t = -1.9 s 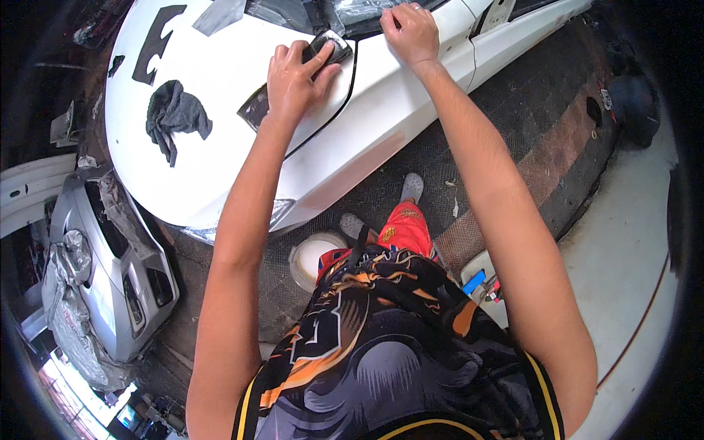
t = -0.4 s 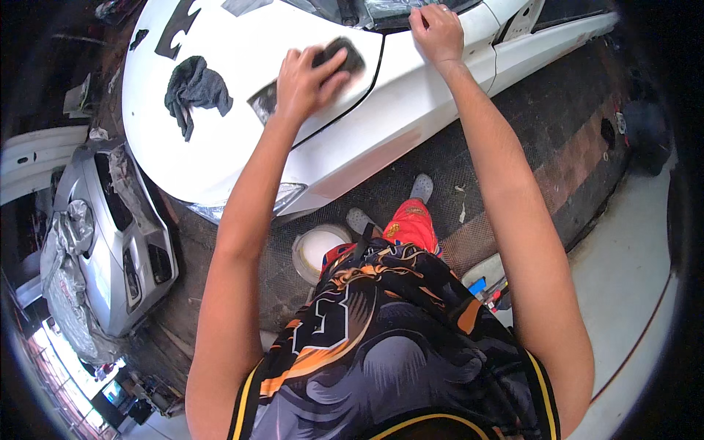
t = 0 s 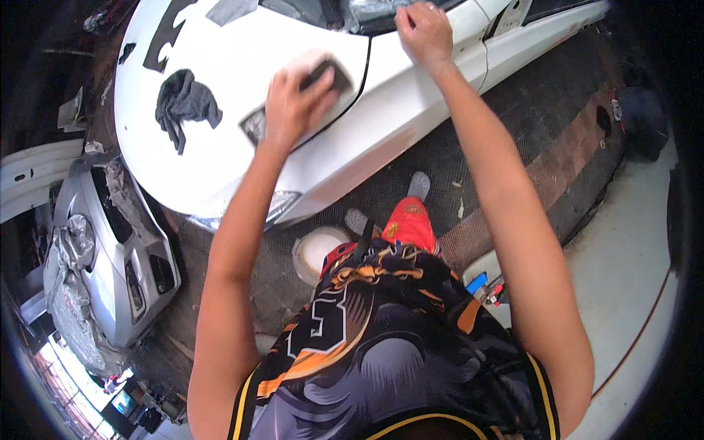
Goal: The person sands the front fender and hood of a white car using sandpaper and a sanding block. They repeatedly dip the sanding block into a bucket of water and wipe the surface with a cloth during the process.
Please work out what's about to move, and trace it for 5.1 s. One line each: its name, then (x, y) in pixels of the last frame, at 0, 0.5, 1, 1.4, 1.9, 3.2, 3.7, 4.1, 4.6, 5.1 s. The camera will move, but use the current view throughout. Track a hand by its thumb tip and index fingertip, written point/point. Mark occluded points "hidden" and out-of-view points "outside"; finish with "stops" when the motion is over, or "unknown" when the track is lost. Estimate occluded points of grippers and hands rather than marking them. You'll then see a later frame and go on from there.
black sanding block wrapped in sandpaper: (297, 101) (306, 103) (306, 86) (307, 86) (303, 108) (306, 78) (298, 129) (307, 80) (306, 87) (294, 119)
left hand: (331, 100)/(334, 78) (339, 100)/(345, 78) (344, 94)/(345, 64) (317, 111)/(318, 78) (306, 130)/(314, 113) (312, 105)/(317, 86) (300, 142)/(308, 129) (318, 105)/(317, 82) (306, 116)/(308, 99) (299, 134)/(304, 118)
right hand: (398, 13)/(408, 21) (399, 12)/(406, 20) (351, 83)/(328, 46) (350, 82)/(325, 52) (347, 109)/(316, 88) (353, 77)/(323, 59) (349, 104)/(319, 95) (352, 76)/(330, 53) (349, 86)/(324, 69) (342, 106)/(319, 93)

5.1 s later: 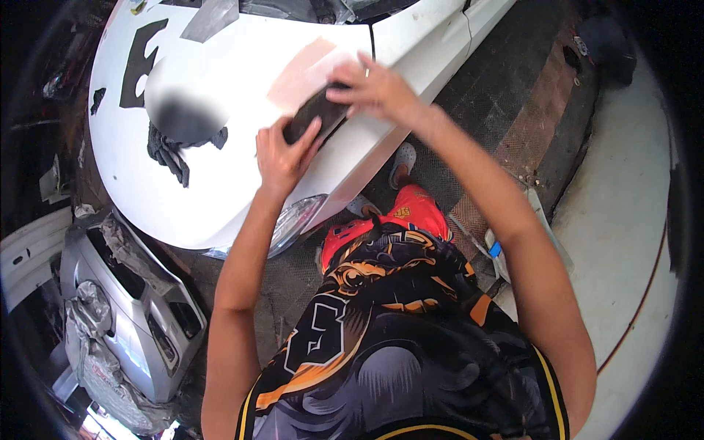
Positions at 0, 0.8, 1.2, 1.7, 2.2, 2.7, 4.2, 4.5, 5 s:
black sanding block wrapped in sandpaper: (310, 118) (320, 78) (322, 96) (318, 106) (312, 79) (306, 130) (309, 70) (312, 79) (312, 111)
left hand: (318, 132)/(324, 114) (324, 108)/(328, 86) (326, 125)/(330, 104) (326, 121)/(329, 101) (317, 111)/(319, 90) (315, 140)/(320, 122) (318, 101)/(319, 78) (324, 107)/(324, 86) (318, 129)/(322, 110)
right hand: (354, 97)/(331, 87) (357, 72)/(334, 59) (359, 90)/(336, 74) (359, 84)/(335, 68) (349, 80)/(329, 63) (350, 105)/(329, 97) (349, 68)/(327, 53) (355, 78)/(331, 61) (353, 108)/(334, 89)

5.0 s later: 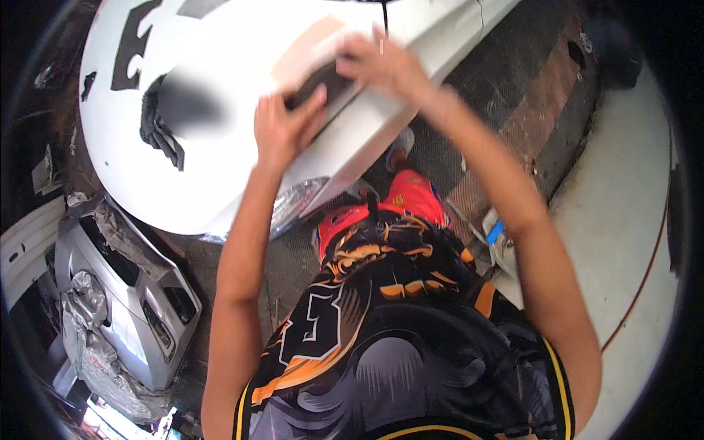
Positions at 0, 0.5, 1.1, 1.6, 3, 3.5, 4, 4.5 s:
black sanding block wrapped in sandpaper: (312, 91) (304, 66) (316, 102) (322, 44) (328, 203) (398, 297) (375, 308) (355, 317)
dark grey cloth: (176, 113) (176, 113) (176, 113) (176, 113) (176, 113) (176, 113) (187, 143) (291, 99)
left hand: (319, 111)/(324, 91) (313, 92)/(317, 70) (322, 117)/(329, 97) (333, 84)/(340, 60) (350, 217)/(310, 196) (412, 288)/(392, 299) (462, 282)/(448, 286) (356, 310)/(338, 314)
right hand: (356, 88)/(336, 69) (350, 64)/(326, 45) (361, 84)/(337, 72) (368, 49)/(346, 34) (346, 195)/(313, 181) (207, 139)/(170, 120) (186, 155)/(172, 146) (312, 111)/(287, 101)

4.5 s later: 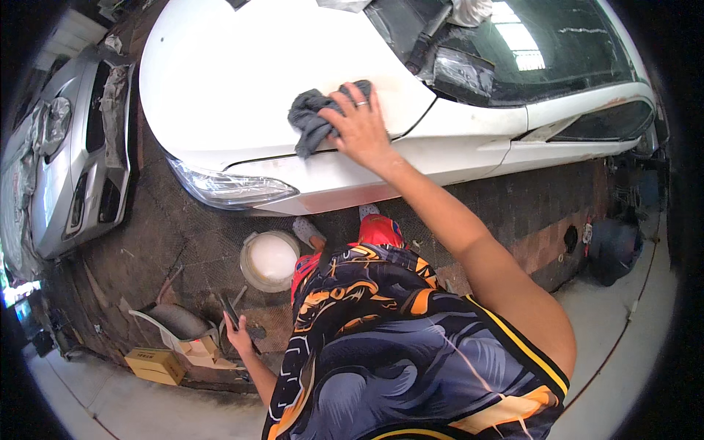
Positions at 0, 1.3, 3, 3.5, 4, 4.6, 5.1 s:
black sanding block wrapped in sandpaper: (238, 322) (339, 374) (258, 281) (249, 333) (243, 189) (351, 114) (341, 122)
dark grey cloth: (327, 113) (305, 30) stops
left hand: (243, 317)/(225, 310) (339, 366)/(337, 362) (249, 275)/(253, 272) (241, 329)/(233, 325) (255, 206)/(247, 184) (374, 132)/(387, 101) (368, 137)/(390, 120)
right hand: (332, 135)/(323, 112) (365, 128)/(354, 122) (404, 248)/(405, 244) (446, 196)/(443, 189) (499, 116)/(501, 106) (481, 87)/(482, 86) (480, 90)/(481, 88)

